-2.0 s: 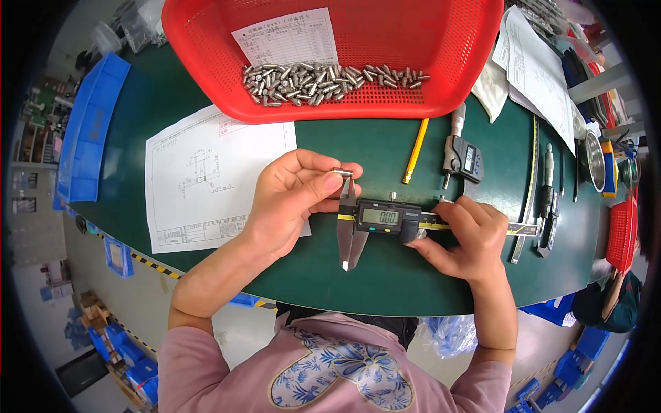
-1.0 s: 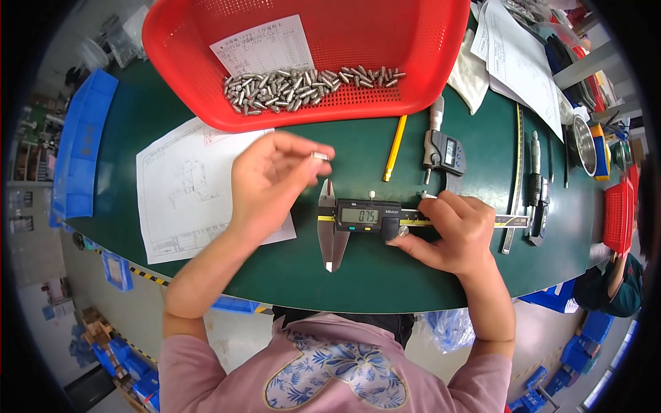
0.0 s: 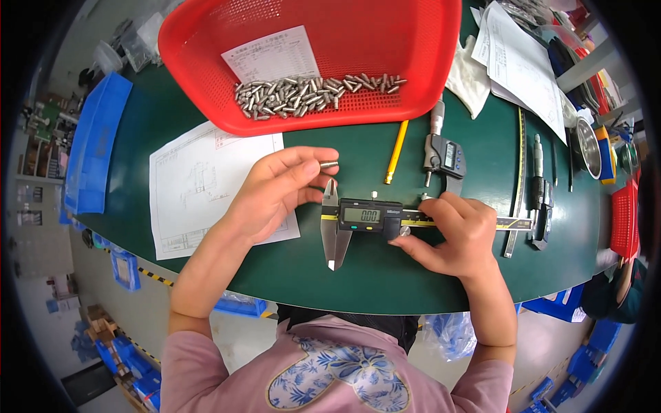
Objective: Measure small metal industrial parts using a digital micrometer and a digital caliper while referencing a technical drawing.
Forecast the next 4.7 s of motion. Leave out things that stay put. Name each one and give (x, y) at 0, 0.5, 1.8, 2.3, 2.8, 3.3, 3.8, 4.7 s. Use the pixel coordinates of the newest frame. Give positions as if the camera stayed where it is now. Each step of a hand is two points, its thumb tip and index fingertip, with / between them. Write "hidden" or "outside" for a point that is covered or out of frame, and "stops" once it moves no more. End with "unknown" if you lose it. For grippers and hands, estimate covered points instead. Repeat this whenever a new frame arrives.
digital caliper: (380, 217) (374, 219) (376, 222) (378, 227) (383, 222) (375, 219) (373, 217) (370, 229)
small metal pin: (328, 164) (322, 178) (324, 181) hidden hidden hidden hidden hidden
small metal pin: hidden hidden hidden hidden (336, 134) (327, 179) (330, 179) (335, 178)
left hand: (315, 164)/(328, 157) (308, 175)/(325, 170) (311, 176)/(327, 169) (354, 90)/(358, 85) (330, 135)/(337, 130) (313, 173)/(332, 169) unknown

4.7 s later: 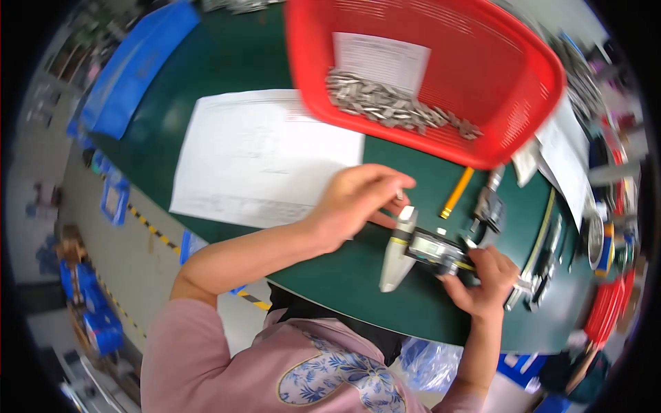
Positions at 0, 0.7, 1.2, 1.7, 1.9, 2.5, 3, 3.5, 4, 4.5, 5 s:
digital caliper: (440, 253) (517, 222) (548, 164) (532, 171) (525, 156) stops
digital micrometer with dark blue frame: (548, 264) (548, 264) (548, 264) (548, 264) (548, 264) (548, 264) (549, 259) (500, 249) (493, 240) (492, 242) (484, 243)
small metal pin: (399, 193) (423, 230) (404, 243) (426, 248) (413, 231) (424, 230) (406, 231) (410, 250) (403, 266) (400, 266) (395, 254)
left hand: (397, 182)/(407, 185) (419, 236)/(422, 229) (406, 251)/(404, 244) (420, 249)/(422, 240) (413, 239)/(414, 230) (423, 242)/(422, 233) (405, 234)/(408, 227) (403, 243)/(412, 242) (399, 259)/(407, 255) (396, 261)/(404, 256) (392, 246)/(406, 241)
right hand: (440, 271)/(470, 260) (520, 244)/(538, 241) (548, 186)/(557, 190) (537, 181)/(542, 181) (564, 230)/(566, 228) (561, 276)/(568, 273) (556, 242)/(554, 259) (533, 211)/(481, 213) (521, 204)/(471, 222) (525, 209)/(468, 218) (524, 213)/(453, 215)

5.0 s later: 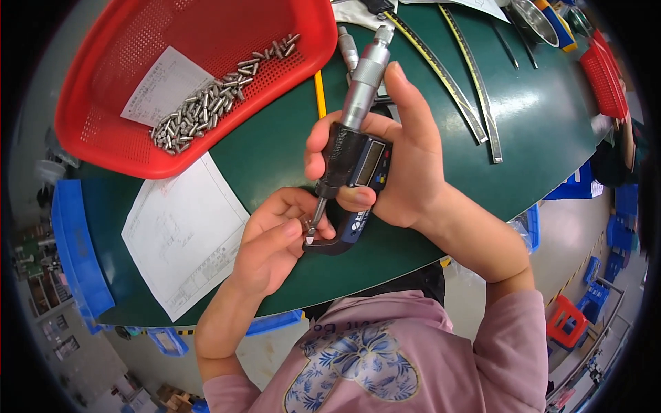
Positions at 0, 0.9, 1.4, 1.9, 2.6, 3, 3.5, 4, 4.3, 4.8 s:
digital micrometer with dark blue frame: (348, 157) (339, 156) (354, 149) (342, 157) (343, 171) (348, 167) (350, 159) (353, 155) (346, 157) (344, 159)
small metal pin: hidden hidden (273, 132) (310, 225) (320, 235) (308, 233) hidden hidden hidden hidden
small metal pin: hidden hidden hidden hidden hidden hidden hidden (263, 97) (295, 193) (309, 212)
left hand: (294, 225)/(314, 203) (216, 110)/(215, 103) (266, 135)/(269, 127) (302, 228)/(304, 211) (311, 239)/(311, 225) (302, 238)/(299, 218) (227, 119)/(221, 115) (263, 105)/(257, 96) (287, 195)/(294, 178) (297, 213)/(307, 198)
right hand: (402, 63)/(317, 147) (401, 72)/(330, 134) (401, 73)/(334, 128) (392, 77)/(327, 136) (397, 67)/(325, 154) (384, 73)/(314, 162) (401, 72)/(319, 141) (402, 71)/(321, 135) (402, 73)/(327, 132) (417, 75)/(333, 130)

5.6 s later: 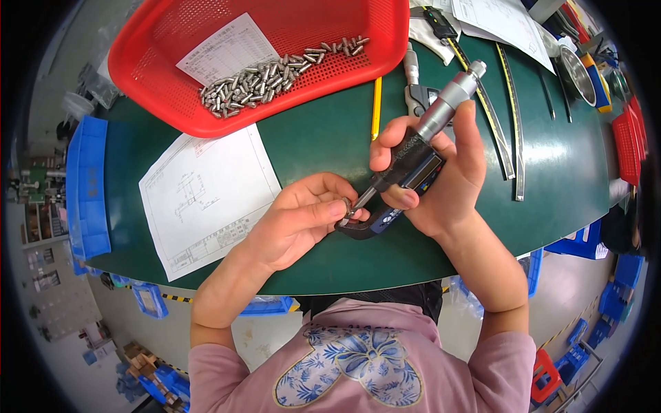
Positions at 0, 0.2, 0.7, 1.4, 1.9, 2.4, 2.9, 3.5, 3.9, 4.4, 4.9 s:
digital micrometer with dark blue frame: (409, 158) (406, 158) (395, 158) (401, 156) (397, 161) (403, 150) (408, 155) (408, 156) (406, 159) (394, 159) (405, 156)
left hand: (339, 206)/(350, 197) (337, 208)/(350, 198) (328, 199)/(340, 195) (284, 65)/(274, 64) (288, 63)/(280, 64) (335, 202)/(337, 194) (334, 208)/(338, 199) (337, 209)/(341, 200) (338, 207)/(345, 193) (330, 204)/(342, 196) (295, 65)/(290, 60)
right hand: (474, 101)/(391, 139) (468, 99)/(385, 140) (456, 94)/(369, 137) (453, 99)/(379, 134) (449, 100)/(369, 137) (446, 98)/(377, 129) (457, 100)/(383, 134) (458, 99)/(387, 135) (465, 95)/(386, 140) (451, 93)/(372, 140) (458, 102)/(382, 135)

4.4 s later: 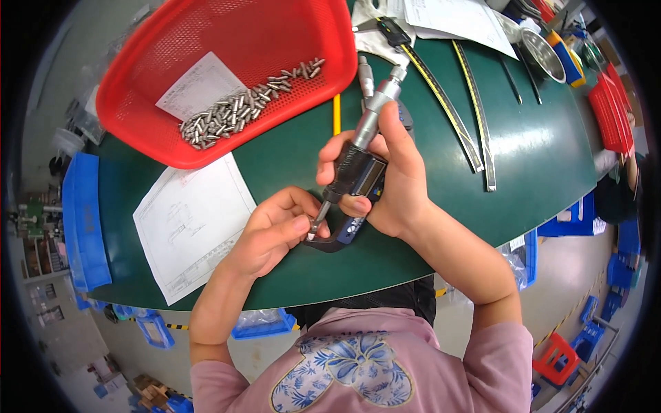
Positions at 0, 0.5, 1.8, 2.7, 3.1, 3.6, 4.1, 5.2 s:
digital micrometer with dark blue frame: (353, 171) (367, 167) (369, 165) (357, 170) (361, 163) (374, 162) (368, 162) (367, 165)
left hand: (303, 219)/(315, 211) (264, 94)/(259, 90) (310, 222)/(314, 211) (305, 218)/(318, 208) (311, 215)/(319, 208) (239, 97)/(236, 90) (216, 115)/(214, 111) (315, 226)/(316, 209)
right hand: (401, 102)/(332, 157) (412, 108)/(341, 151) (408, 107)/(340, 150) (407, 99)/(337, 155) (409, 104)/(339, 148) (416, 105)/(349, 144) (411, 105)/(343, 145) (402, 107)/(337, 149)

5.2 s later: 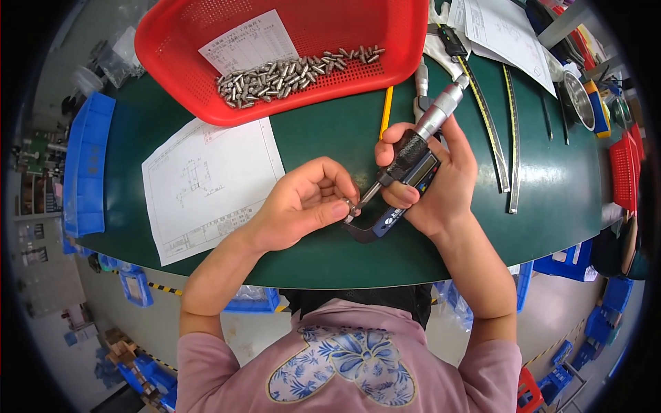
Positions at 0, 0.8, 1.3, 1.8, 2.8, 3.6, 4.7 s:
digital micrometer with dark blue frame: (411, 158) (400, 163) (397, 165) (399, 159) (417, 154) stops
small metal pin: (352, 208) (351, 221) (343, 212) (347, 212) hidden hidden hidden
small metal pin: hidden hidden hidden hidden (329, 139) (355, 206) (358, 204)
left hand: (347, 209)/(351, 192) (345, 223)/(343, 205) (336, 209)/(346, 195) (337, 203)/(345, 194) (319, 135)/(318, 132) (348, 201)/(355, 191) (350, 199)/(357, 194)
right hand: (453, 111)/(388, 136) (448, 105)/(377, 143) (447, 105)/(378, 151) (449, 106)/(376, 137) (456, 110)/(398, 128) (464, 107)/(391, 133) (458, 109)/(396, 127)

